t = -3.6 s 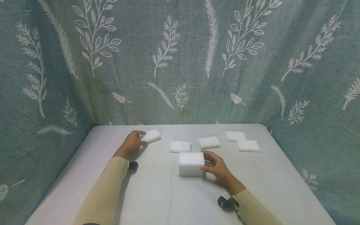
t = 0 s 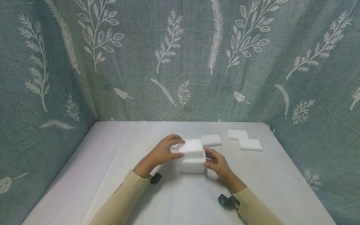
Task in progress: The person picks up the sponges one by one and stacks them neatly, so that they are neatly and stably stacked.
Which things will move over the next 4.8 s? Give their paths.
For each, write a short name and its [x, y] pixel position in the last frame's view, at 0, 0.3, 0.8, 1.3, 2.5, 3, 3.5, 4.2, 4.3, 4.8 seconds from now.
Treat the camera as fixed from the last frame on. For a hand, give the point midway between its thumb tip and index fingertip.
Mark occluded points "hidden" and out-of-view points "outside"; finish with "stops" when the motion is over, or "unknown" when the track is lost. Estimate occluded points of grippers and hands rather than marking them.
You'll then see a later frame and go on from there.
white rectangular sponge: [191, 147] [192, 148] [194, 150] [193, 152] stops
left hand: [180, 148] [181, 150] [183, 152] [183, 154] [183, 155] [183, 155] [183, 155] [174, 150] [173, 148] [173, 140]

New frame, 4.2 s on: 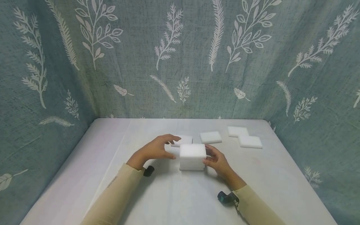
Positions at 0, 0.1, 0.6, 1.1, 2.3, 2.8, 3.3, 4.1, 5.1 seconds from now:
white rectangular sponge: [183, 140] [183, 140] [183, 140] [183, 141] [180, 136] [182, 137] [188, 143] [193, 145] [194, 148]
left hand: [174, 148] [172, 145] [173, 138] [173, 141] [170, 138] [171, 140] [178, 144] [181, 146] [183, 150]

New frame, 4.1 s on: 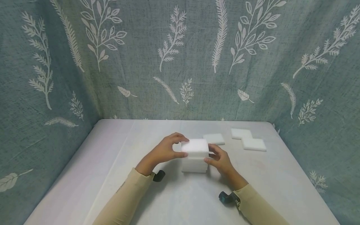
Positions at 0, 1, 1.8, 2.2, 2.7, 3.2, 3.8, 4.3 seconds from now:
right hand: [200, 151] [201, 150] [201, 151] [203, 150] [213, 142] [214, 136] [213, 138] [211, 140]

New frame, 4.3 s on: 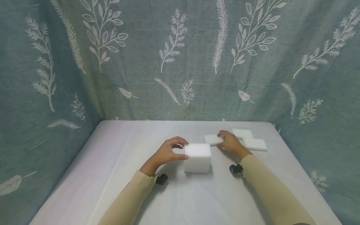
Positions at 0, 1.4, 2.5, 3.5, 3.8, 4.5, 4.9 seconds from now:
white rectangular sponge: [214, 140] [207, 141] [199, 146] stops
right hand: [212, 140] [205, 141] [197, 146] stops

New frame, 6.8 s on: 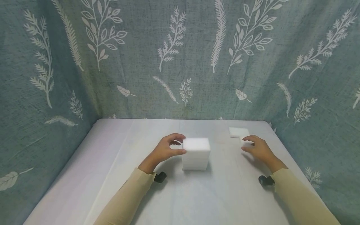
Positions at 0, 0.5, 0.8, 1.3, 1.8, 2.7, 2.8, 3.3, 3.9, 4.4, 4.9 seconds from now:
white rectangular sponge: [247, 142] [247, 142] [247, 142] [250, 142] [250, 142] [247, 142] [246, 142] [240, 141] [236, 137] [232, 133] [228, 132]
right hand: [237, 143] [245, 141] [247, 142] [248, 143] [248, 143] [244, 143] [243, 143] [237, 142] [232, 138] [228, 134] [224, 134]

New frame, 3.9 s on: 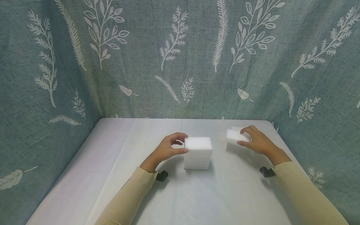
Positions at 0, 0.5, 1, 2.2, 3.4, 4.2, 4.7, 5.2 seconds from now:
white rectangular sponge: [238, 136] [234, 132] [230, 132] [213, 137] [199, 140] stops
right hand: [234, 137] [230, 133] [226, 133] [210, 140] [196, 142] [196, 143] [197, 142] [207, 136]

